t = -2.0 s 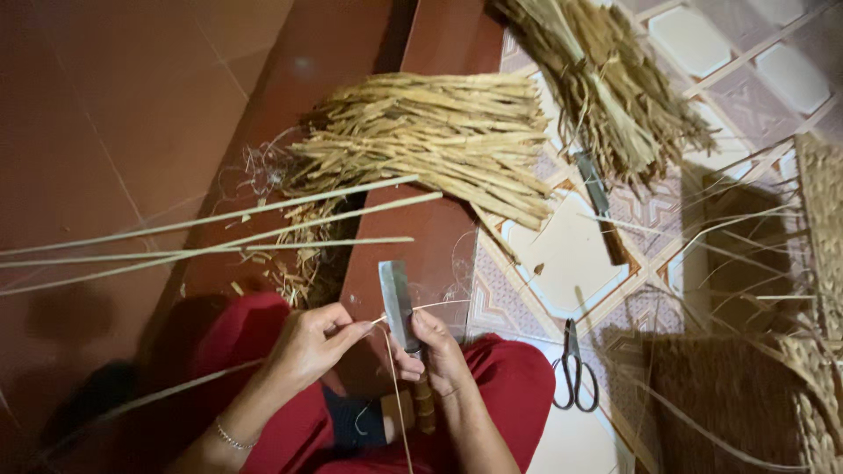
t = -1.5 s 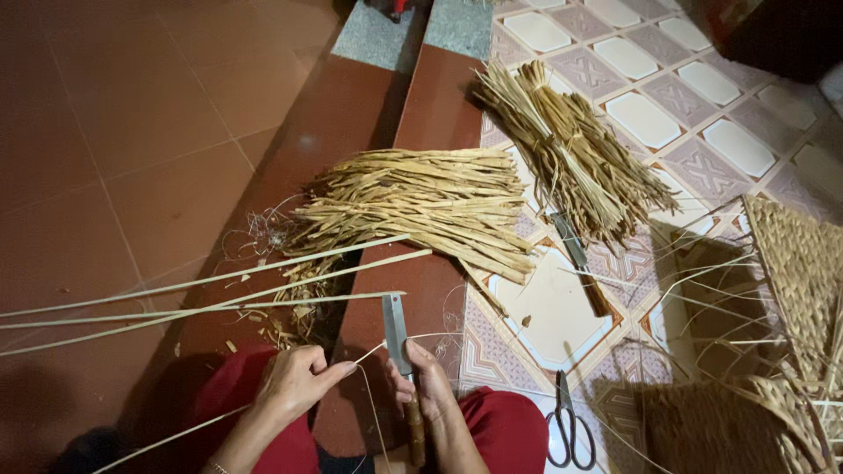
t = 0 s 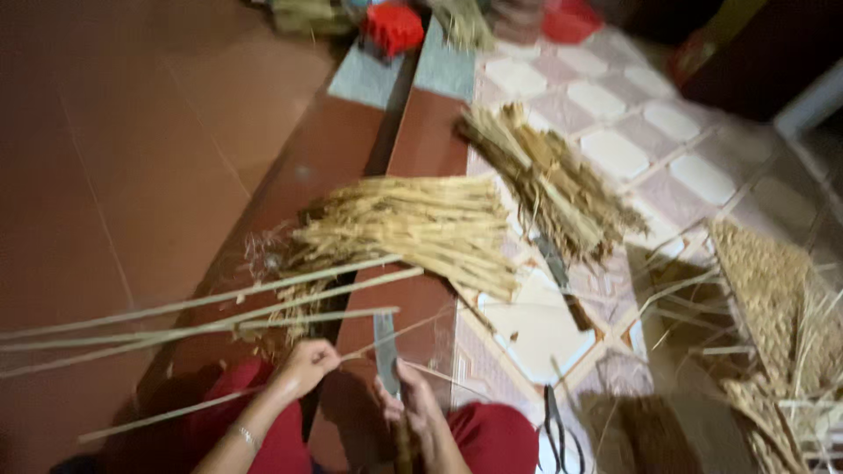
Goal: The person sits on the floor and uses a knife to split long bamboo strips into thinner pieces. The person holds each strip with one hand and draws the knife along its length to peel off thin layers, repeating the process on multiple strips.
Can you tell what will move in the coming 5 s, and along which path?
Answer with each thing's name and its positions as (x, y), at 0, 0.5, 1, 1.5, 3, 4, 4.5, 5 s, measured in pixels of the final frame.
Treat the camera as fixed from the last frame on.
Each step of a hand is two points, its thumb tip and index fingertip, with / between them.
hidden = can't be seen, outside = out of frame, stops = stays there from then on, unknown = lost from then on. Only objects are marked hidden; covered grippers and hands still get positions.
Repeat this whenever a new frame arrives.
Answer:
wooden-handled square-tipped knife: (393, 392) (396, 412) (394, 454) hidden (425, 394) (432, 375) (352, 456) (410, 447)
long thin bamboo strip: (329, 361) (370, 375) (359, 433) (219, 467) (350, 423) (317, 440) hidden hidden
thin peeled bamboo layer: hidden hidden hidden outside (499, 431) (517, 440) (498, 437) (498, 437)
left hand: (352, 349)/(349, 354) (373, 377)/(371, 377) (361, 437)/(350, 435) outside (341, 417)/(331, 416) (281, 414)/(284, 408) (283, 353)/(293, 359) (251, 344)/(240, 343)
right hand: (399, 348)/(377, 361) (409, 378)/(386, 373) (413, 430)/(376, 430) outside (440, 370)/(426, 384) (443, 338)/(430, 345) (360, 429)/(335, 432) (421, 418)/(398, 402)

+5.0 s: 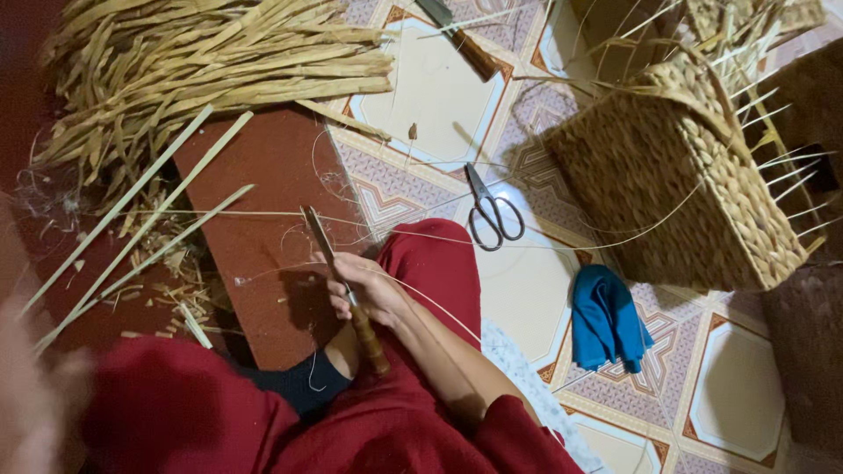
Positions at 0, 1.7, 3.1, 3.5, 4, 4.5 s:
wooden-handled square-tipped knife: (344, 287) (338, 278) (327, 327) (319, 321) (342, 292) (344, 283)
long thin bamboo strip: hidden hidden (246, 328) (253, 340) (239, 355) (220, 359)
right hand: (337, 260)/(310, 254) (308, 244)/(304, 252) (308, 312)/(286, 292) (300, 306)/(291, 290) (327, 275)/(322, 255) (330, 266)/(330, 249)

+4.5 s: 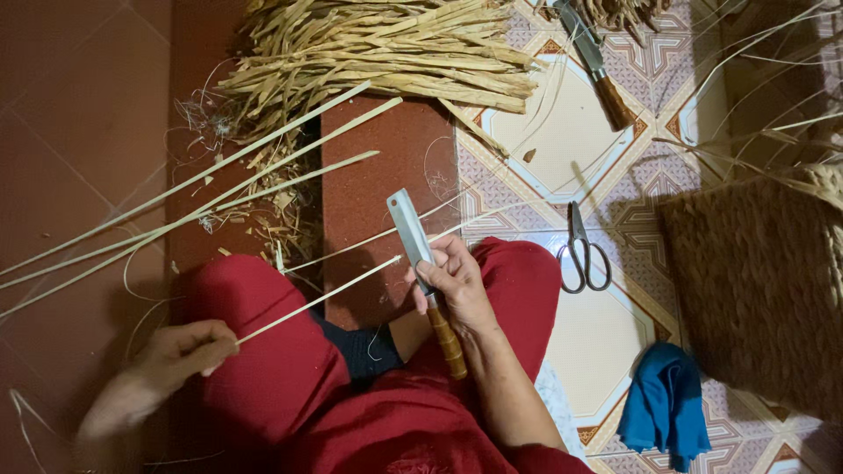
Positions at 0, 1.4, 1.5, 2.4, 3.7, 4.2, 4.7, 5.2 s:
wooden-handled square-tipped knife: (427, 284) (437, 282) (442, 280) (464, 264) (426, 290) (452, 281) (479, 271) (450, 275)
long thin bamboo strip: (296, 312) (313, 308) (309, 308) (285, 297) (385, 276) (359, 289) (336, 293) (349, 287)
left hand: (232, 348)/(237, 352) (260, 340)/(264, 345) (252, 342)/(255, 345) (200, 338)/(198, 339) (369, 285)/(374, 291) (328, 307)/(332, 310) (275, 317)/(279, 324) (330, 312)/(336, 292)
right hand: (421, 265)/(424, 249) (430, 262)/(434, 246) (437, 259)/(441, 244) (464, 241)/(470, 228) (423, 271)/(430, 253) (450, 262)/(461, 248) (478, 252)/(490, 237) (448, 259)/(461, 244)

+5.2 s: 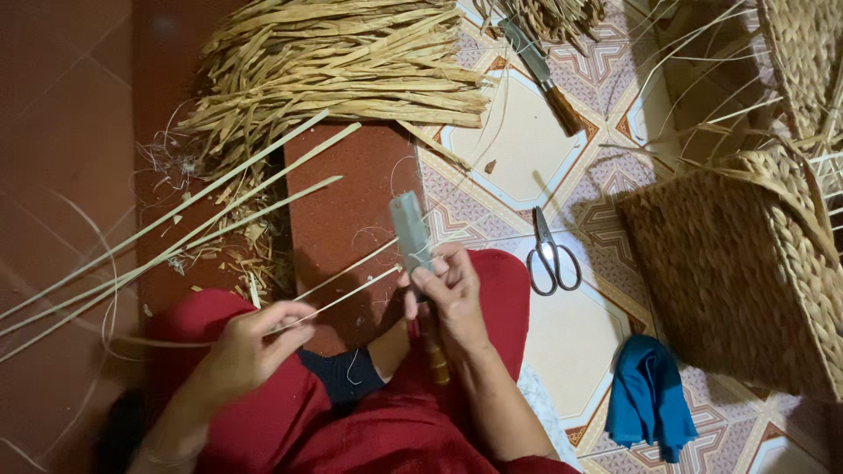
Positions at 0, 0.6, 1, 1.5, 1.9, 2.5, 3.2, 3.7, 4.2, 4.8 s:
wooden-handled square-tipped knife: (421, 287) (422, 294) (483, 263) (394, 305) (418, 293) (440, 277) (427, 285) (438, 270) (413, 289) (477, 210)
long thin bamboo strip: (323, 309) (334, 309) (304, 301) (349, 291) (343, 301) (333, 309) (330, 282) (331, 294) (353, 262) (311, 289)
left hand: (307, 336)/(312, 316) (311, 328)/(312, 331) (283, 326)/(287, 327) (340, 300)/(341, 299) (323, 317)/(327, 318) (311, 327)/(314, 328) (315, 296)/(318, 298) (306, 316)/(309, 318) (344, 271)/(346, 268) (303, 283)/(305, 281)
right hand: (417, 272)/(429, 256) (419, 276)/(429, 257) (478, 236)/(484, 224) (387, 287)/(382, 267) (413, 273)/(411, 266) (439, 259)/(437, 259) (420, 263)/(422, 222) (438, 242)/(445, 205) (406, 264)/(392, 230) (487, 179)/(486, 152)

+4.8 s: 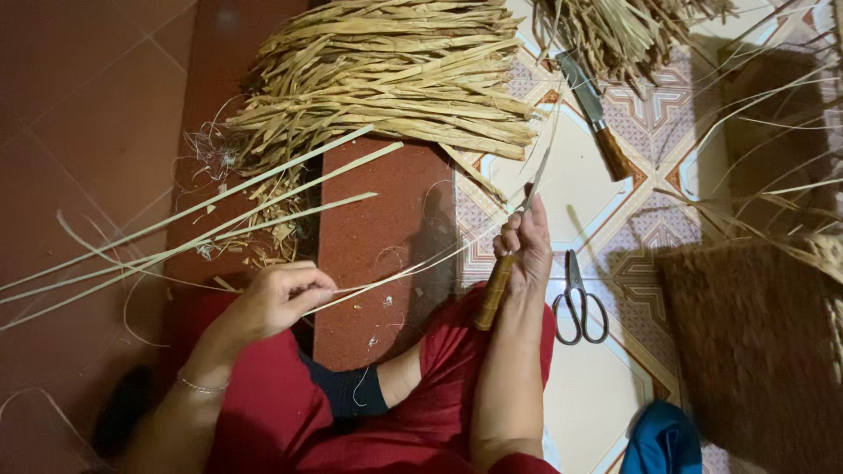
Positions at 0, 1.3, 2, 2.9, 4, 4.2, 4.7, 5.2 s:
wooden-handled square-tipped knife: (512, 242) (410, 271) (450, 257) (478, 239) (354, 310) (357, 310) (365, 303) (367, 301)
long thin bamboo strip: (336, 300) (360, 274) (335, 288) (326, 258) (362, 258) (365, 263) (331, 292) (334, 291)
left hand: (329, 293)/(331, 291) (344, 285)/(350, 289) (285, 315)/(292, 318) (292, 278)/(293, 277) (319, 288)/(322, 289) (321, 292)/(323, 299) (320, 302)/(328, 302) (322, 304)/(333, 305)
right hand: (527, 214)/(529, 185) (403, 259)/(405, 247) (449, 237)/(453, 225) (476, 219)/(483, 185) (347, 297)/(341, 272) (350, 294)/(344, 274) (358, 291)/(357, 278) (362, 284)/(365, 273)

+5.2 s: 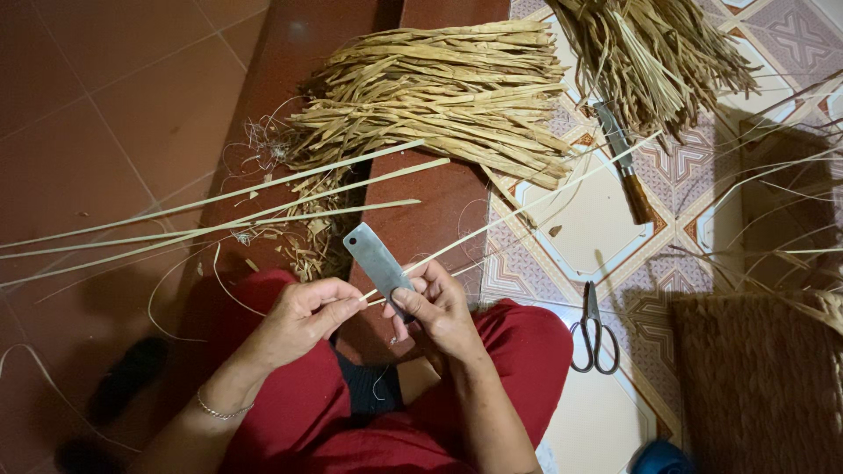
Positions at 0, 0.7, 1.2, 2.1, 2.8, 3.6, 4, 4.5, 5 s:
wooden-handled square-tipped knife: (400, 307) (433, 284) (455, 273) (486, 266) (483, 268) (431, 298) (456, 287) (467, 286) (495, 284)
long thin bamboo strip: (369, 294) (368, 293) (364, 296) (344, 292) (337, 290) (393, 284) (376, 293) (361, 300) (346, 295)
left hand: (355, 305)/(364, 307) (334, 314)/(343, 316) (308, 324)/(318, 328) (239, 332)/(244, 335) (225, 315)/(236, 307) (375, 297)/(382, 297) (342, 311)/(351, 311) (294, 328)/(303, 330) (249, 329)/(254, 328)
right hand: (399, 290)/(401, 281) (434, 270)/(437, 264) (456, 261)/(459, 255) (489, 249)/(495, 243) (482, 254)/(490, 245) (430, 278)/(433, 270) (457, 270)/(462, 262) (469, 269)/(475, 261) (498, 263)/(507, 258)

